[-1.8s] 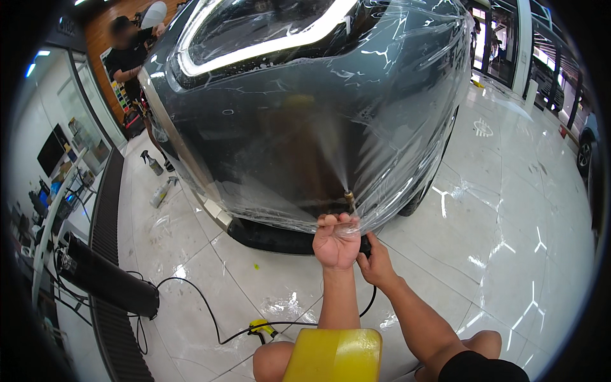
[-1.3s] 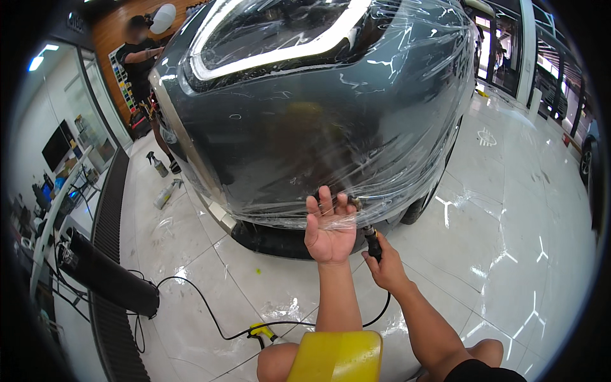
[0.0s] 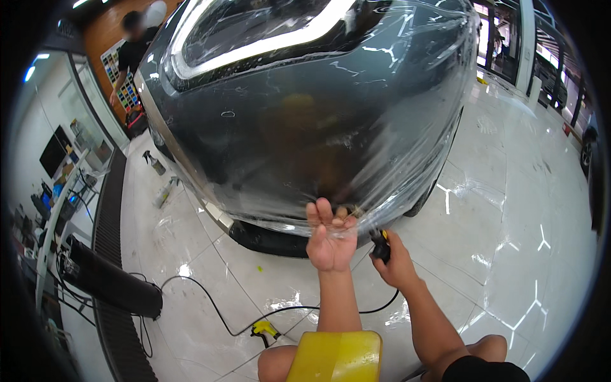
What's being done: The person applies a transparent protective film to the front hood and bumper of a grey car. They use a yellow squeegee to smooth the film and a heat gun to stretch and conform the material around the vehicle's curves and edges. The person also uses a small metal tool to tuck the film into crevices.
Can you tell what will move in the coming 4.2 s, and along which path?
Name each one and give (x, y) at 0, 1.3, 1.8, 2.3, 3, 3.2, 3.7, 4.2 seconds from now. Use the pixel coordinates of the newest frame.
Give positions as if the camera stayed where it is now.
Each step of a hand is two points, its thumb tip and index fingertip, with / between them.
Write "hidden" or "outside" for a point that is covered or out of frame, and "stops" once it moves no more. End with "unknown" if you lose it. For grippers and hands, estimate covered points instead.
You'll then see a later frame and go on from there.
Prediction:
transparent protective film: (320, 126) (335, 109) (332, 110) (335, 111) (340, 123) (340, 128) (351, 131) (340, 123)
left hand: (319, 227)/(307, 209) (326, 236)/(347, 240) (325, 237)/(347, 239) (335, 234)/(355, 234) (352, 241)/(361, 245) (356, 241)/(359, 246) (362, 246)/(360, 246) (375, 245)/(369, 242)
right hand: (373, 255)/(383, 229) (403, 224)/(406, 222) (425, 201)/(420, 201) (429, 206)/(428, 213) (434, 205)/(432, 204) (437, 205)/(435, 207) (429, 214)/(427, 222) (426, 213)/(422, 219)

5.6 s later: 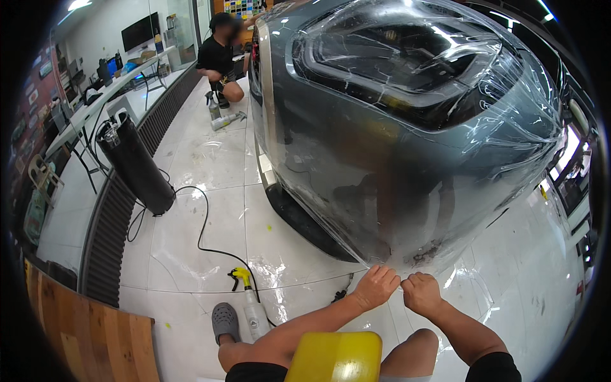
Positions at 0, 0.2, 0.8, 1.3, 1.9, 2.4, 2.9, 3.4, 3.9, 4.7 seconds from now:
transparent protective film: (401, 143) (403, 138) (405, 147) (401, 162) (394, 185) (398, 149) (411, 138) (412, 154) (410, 148) (397, 161)
left hand: (392, 284)/(392, 284) (389, 279)/(388, 279) (389, 287)/(388, 288) (387, 281)/(387, 277) (385, 292)/(387, 288) (394, 270)/(393, 264) (398, 280)/(398, 278) (370, 250)/(368, 249) (353, 247)/(363, 237) (346, 221)/(363, 219)
right hand: (406, 289)/(408, 290) (407, 281)/(406, 277) (415, 293)/(418, 292) (416, 281)/(416, 277) (413, 298)/(416, 298) (417, 270)/(418, 268) (420, 282)/(421, 282) (417, 297)/(417, 297) (415, 296)/(416, 297) (423, 302)/(421, 302)

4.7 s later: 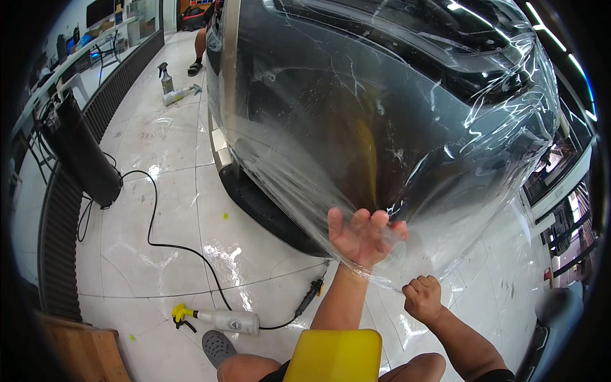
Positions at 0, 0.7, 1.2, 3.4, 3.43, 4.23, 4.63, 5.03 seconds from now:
transparent protective film: (387, 138) (386, 144) (386, 135) (381, 143) (380, 142) (374, 140) (375, 157) (371, 171)
left hand: (329, 211)/(359, 212) (333, 226)/(367, 221) (342, 265)/(339, 257) (376, 290)/(377, 291) (376, 289)/(377, 289) (373, 265)/(374, 258) (360, 270)/(362, 260) (342, 260)/(342, 251)
right hand: (410, 294)/(409, 295) (408, 296)/(408, 296) (406, 292)/(406, 294) (396, 293)/(399, 293) (395, 290)/(398, 290) (395, 261)/(397, 259) (390, 267)/(391, 264) (394, 274)/(394, 271)

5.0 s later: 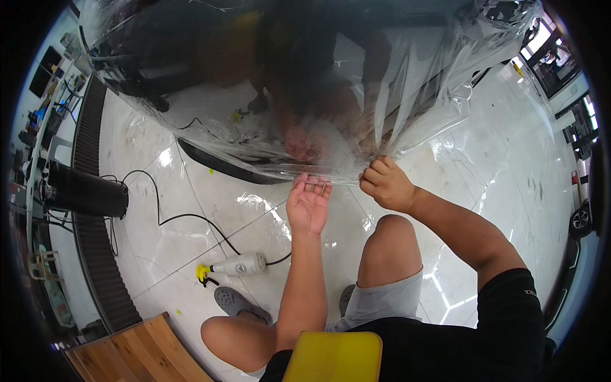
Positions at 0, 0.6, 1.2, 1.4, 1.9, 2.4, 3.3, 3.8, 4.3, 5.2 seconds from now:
transparent protective film: (305, 81) (316, 85) (317, 93) (314, 91) (302, 94) (296, 68) (299, 70) (310, 53) (308, 62) (308, 79)
left hand: (304, 184)/(303, 174) (301, 190)/(303, 180) (304, 189)/(302, 184) (306, 188)/(304, 184) (330, 191)/(329, 184) (332, 186)/(331, 185) (323, 202)/(323, 200) (320, 215)/(319, 215) (333, 210)/(332, 211) (342, 187)/(339, 183)
right hand: (369, 188)/(367, 186) (372, 198)/(367, 193) (377, 176)/(379, 167) (384, 180)/(387, 173) (388, 175)/(390, 178) (396, 170)/(397, 175) (367, 201)/(363, 197) (356, 206)/(361, 206) (368, 207)/(371, 206) (371, 172)/(370, 165)

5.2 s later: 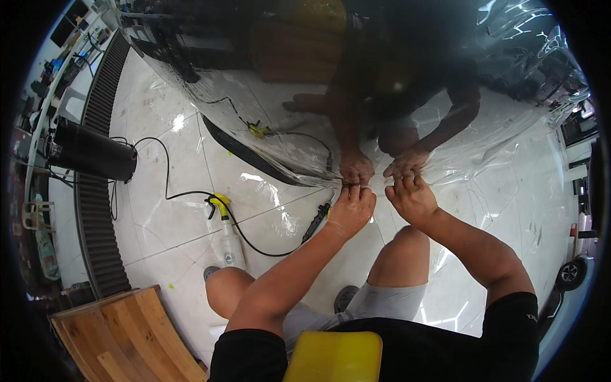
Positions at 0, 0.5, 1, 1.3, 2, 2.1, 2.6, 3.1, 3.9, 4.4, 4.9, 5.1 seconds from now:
transparent protective film: (353, 86) (364, 59) (371, 14) (375, 23) (369, 21) (362, 18) (372, 7) (371, 7) (371, 54) (353, 26) (354, 40) (366, 44)
yellow squeegee: hidden hidden hidden hidden outside outside outside (439, 40) outside outside (467, 52) (373, 193)
left hand: (363, 203)/(362, 199) (363, 202)/(360, 188) (369, 198)/(363, 186) (369, 198)/(364, 185) (384, 202)/(382, 189) (384, 202)/(382, 189) (384, 198)/(382, 184) (378, 199)/(379, 184) (379, 201)/(378, 186) (380, 201)/(381, 185) (372, 200)/(373, 183) (378, 201)/(378, 184)
right hand: (395, 195)/(396, 188) (391, 196)/(392, 187) (395, 198)/(396, 189) (357, 368)/(323, 357) outside outside outside/(131, 4) (401, 77)/(305, 61) (208, 39)/(174, 29) (187, 18)/(166, 3) (429, 135)/(379, 72) (377, 206)/(358, 188)

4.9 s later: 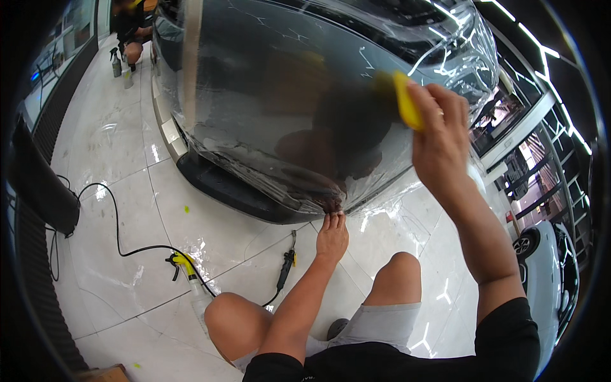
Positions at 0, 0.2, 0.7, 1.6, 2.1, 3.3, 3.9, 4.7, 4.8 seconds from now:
transparent protective film: (320, 100) (328, 104) (330, 107) (329, 79) (329, 82) (321, 115) (329, 126) (345, 126) (343, 128)
black spray wand with hose: (286, 265) (286, 265) (286, 265) (286, 265) (286, 265) hidden (346, 253) (383, 221) (382, 222)
yellow squeegee: (409, 101) (353, 213) (324, 211) (276, 165) (286, 188) hidden hidden hidden hidden
left hand: (344, 229)/(341, 215) (348, 229)/(344, 216) (350, 222)/(344, 206) (348, 226)/(345, 211) (347, 226)/(345, 207) (320, 233)/(327, 213) (340, 228)/(336, 210) (360, 218)/(357, 215) (361, 218)/(357, 216)
right hand: (412, 139)/(401, 106) (363, 218)/(350, 204) (336, 215)/(330, 199) (287, 165)/(288, 163) (318, 193)/(316, 187) (279, 278)/(296, 271) (330, 266)/(338, 256) (362, 228)/(369, 212) (362, 229)/(369, 212)

